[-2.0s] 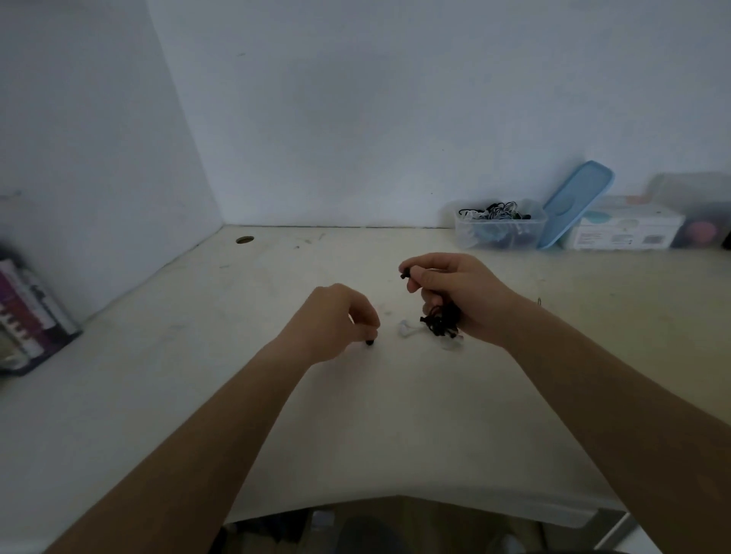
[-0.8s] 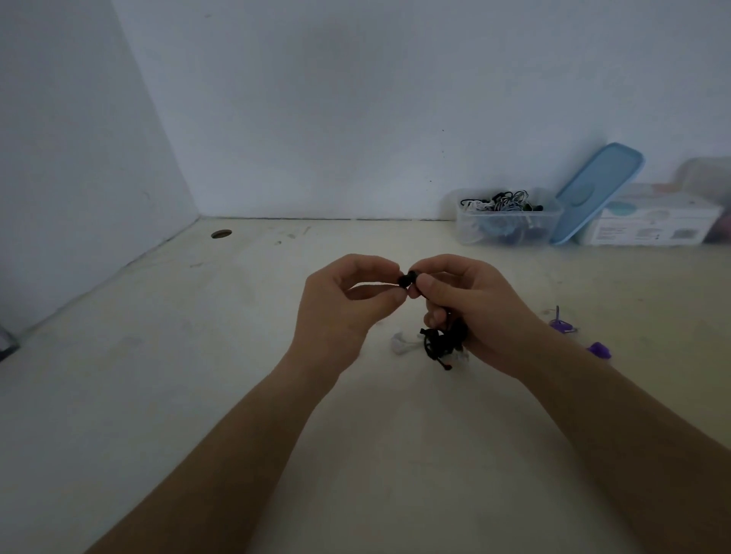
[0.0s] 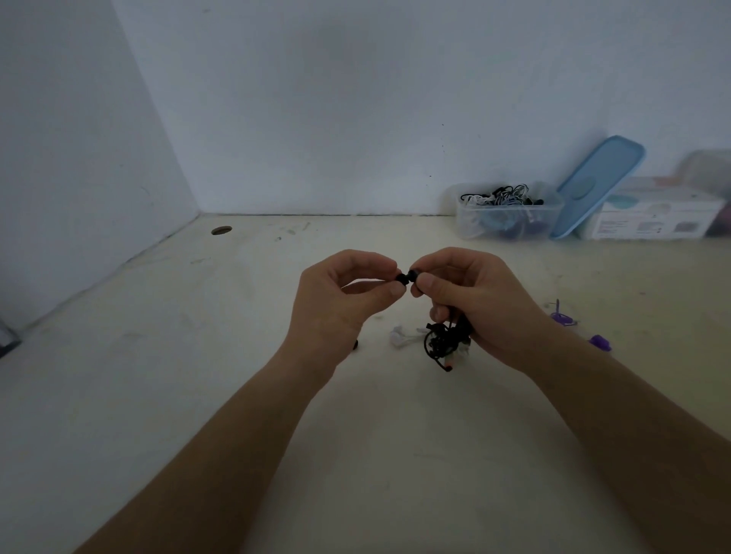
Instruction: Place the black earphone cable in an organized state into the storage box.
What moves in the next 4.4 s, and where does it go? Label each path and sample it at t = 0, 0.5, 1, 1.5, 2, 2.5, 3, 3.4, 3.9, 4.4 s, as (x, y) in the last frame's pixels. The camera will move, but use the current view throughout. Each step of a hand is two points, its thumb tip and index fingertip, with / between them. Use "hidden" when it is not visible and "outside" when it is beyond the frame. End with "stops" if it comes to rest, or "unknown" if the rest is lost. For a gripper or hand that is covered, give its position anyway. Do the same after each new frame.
small black ear tip: (402, 279) (404, 281) (405, 284) (406, 290) (406, 287) (407, 294) (406, 288) (405, 286) (404, 283) (409, 291)
left hand: (400, 289)/(392, 269) (395, 290)/(394, 271) (395, 292)/(395, 274) (396, 295)/(398, 279) (397, 294)/(397, 280) (396, 301)/(399, 288) (396, 296)/(400, 282) (396, 294)/(399, 282) (398, 294)/(399, 281) (399, 297)/(406, 287)

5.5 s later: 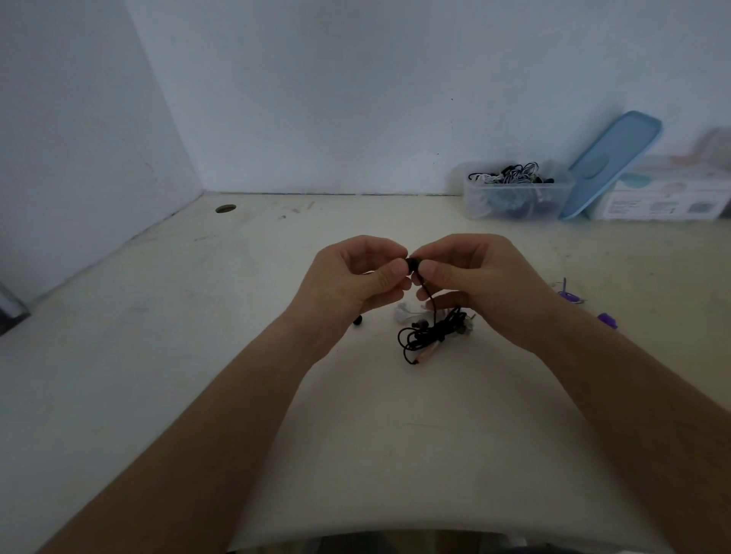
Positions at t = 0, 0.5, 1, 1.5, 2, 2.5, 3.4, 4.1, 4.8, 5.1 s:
black earphones with bundled cable: (433, 334) (430, 338) (431, 342) (410, 331) (403, 330) (403, 330) (402, 340) (399, 340) (399, 339) (405, 333)
left hand: (406, 267)/(405, 257) (403, 283)/(408, 281) (416, 323)/(420, 322) (395, 296)/(399, 293) (391, 283)/(391, 278) (369, 319)/(366, 308) (359, 316)/(366, 314) (393, 297)/(402, 284) (410, 299)/(409, 294) (406, 287)/(401, 286)
right hand: (421, 270)/(411, 262) (426, 265)/(411, 260) (422, 277)/(420, 274) (415, 304)/(407, 303) (412, 286)/(407, 283) (409, 310)/(406, 303) (430, 339)/(415, 347) (432, 323)/(423, 323) (418, 287)/(411, 279) (411, 278)/(411, 277)

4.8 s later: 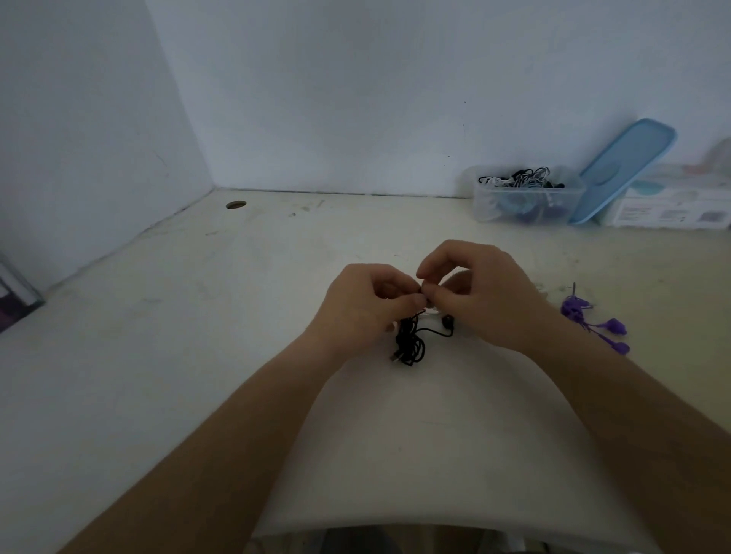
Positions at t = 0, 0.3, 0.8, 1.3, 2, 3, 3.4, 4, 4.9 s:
black earphones with bundled cable: (410, 338) (416, 332) (424, 328) (430, 326) stops
left hand: (421, 299)/(421, 293) (418, 286)/(413, 285) (409, 290)/(406, 274) (398, 280)/(405, 269) (404, 286)/(413, 273) stops

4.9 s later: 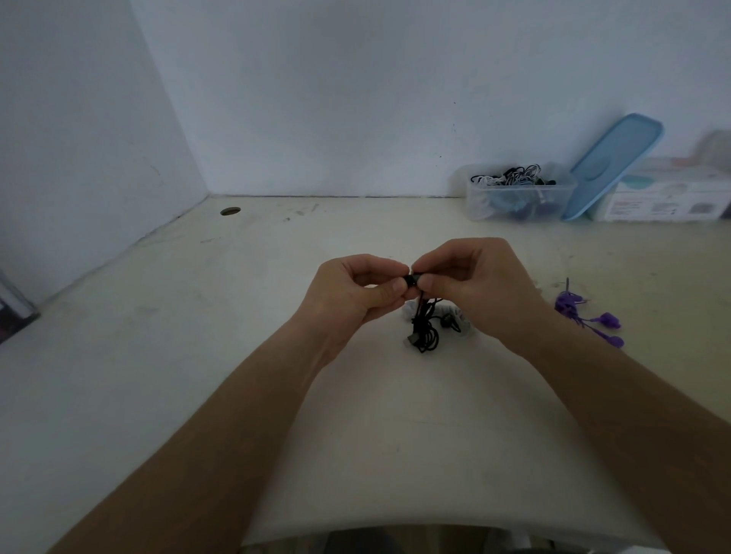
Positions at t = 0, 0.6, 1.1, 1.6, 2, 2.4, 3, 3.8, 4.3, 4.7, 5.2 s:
black earphones with bundled cable: (425, 326) (423, 325) (426, 324) (425, 322) (424, 323) (421, 319) stops
small black ear tip: (409, 281) (409, 276) (408, 276) (407, 276) (409, 274) (406, 272) (404, 271) (401, 263) stops
left hand: (400, 289)/(405, 276) (401, 284)/(406, 271) (400, 286)/(406, 271) (400, 283)/(403, 271) (400, 283)/(405, 268) (398, 281)/(402, 267) (396, 278)/(400, 268) (392, 268)/(398, 257) stops
right hand: (422, 283)/(417, 269) (421, 279)/(417, 266) (419, 280)/(414, 266) (418, 279)/(410, 268) (420, 278)/(416, 264) (417, 275)/(410, 262) (415, 274)/(405, 262) (417, 268)/(419, 256) stops

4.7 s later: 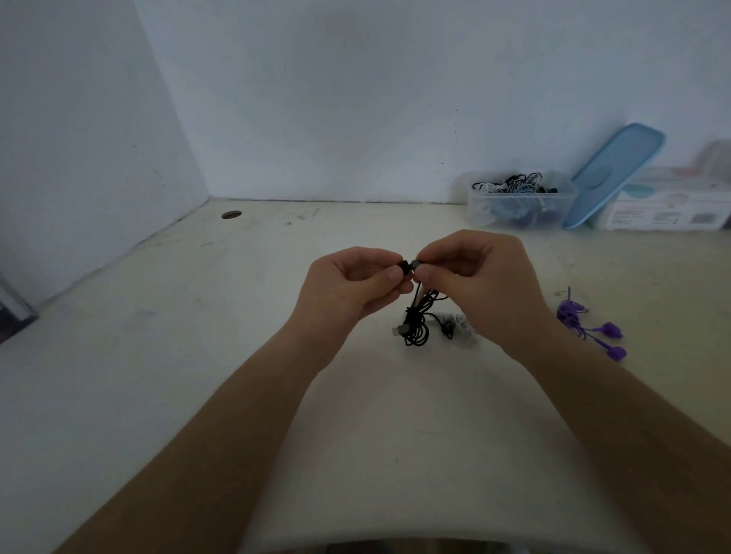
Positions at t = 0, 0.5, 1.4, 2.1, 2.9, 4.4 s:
small black ear tip: (404, 267) (405, 270) (408, 285) (410, 283) (410, 285) (403, 286)
left hand: (397, 275)/(400, 264) (396, 278)/(401, 264) (399, 292)/(400, 280) (404, 293)/(405, 280) (406, 293)/(406, 282) (403, 298)/(404, 278)
right hand: (418, 272)/(421, 258) (420, 273)/(421, 260) (417, 287)/(416, 272) (420, 284)/(416, 273) (418, 287)/(414, 277) (461, 332)/(428, 320)

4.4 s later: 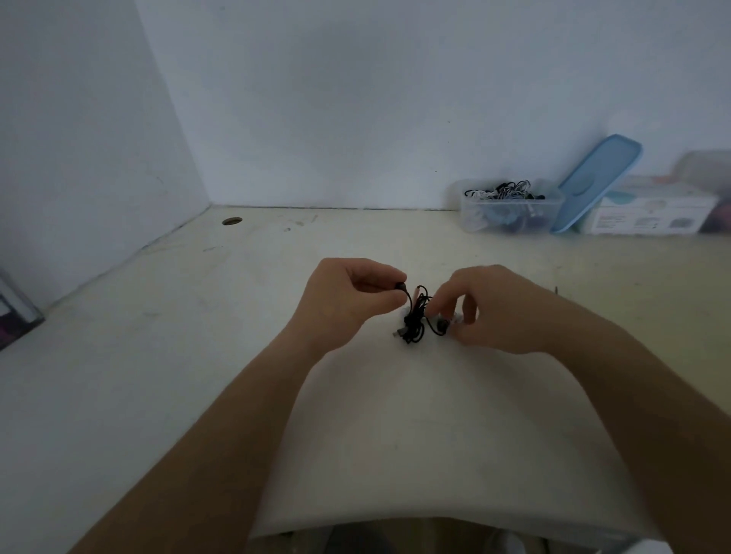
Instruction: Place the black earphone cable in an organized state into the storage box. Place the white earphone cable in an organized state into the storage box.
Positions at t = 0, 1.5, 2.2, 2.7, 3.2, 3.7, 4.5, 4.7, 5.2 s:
black earphones with bundled cable: (415, 320) (495, 199) (479, 203) (477, 202) (469, 192) (470, 200) (473, 188) stops
left hand: (400, 297)/(401, 278) (485, 182)/(485, 172) (474, 192)/(478, 189) (459, 184)/(472, 189) (448, 185)/(468, 171) (448, 191)/(467, 182) (438, 197)/(456, 187) (447, 215)/(461, 212) (459, 269)/(480, 270)
right hand: (455, 329)/(424, 318) (512, 177)/(521, 168) (477, 194)/(479, 191) (481, 196)/(467, 197) (489, 192)/(468, 202) (491, 187)/(469, 190) (498, 179)/(479, 192) (501, 194)/(483, 204) (519, 293)/(503, 297)

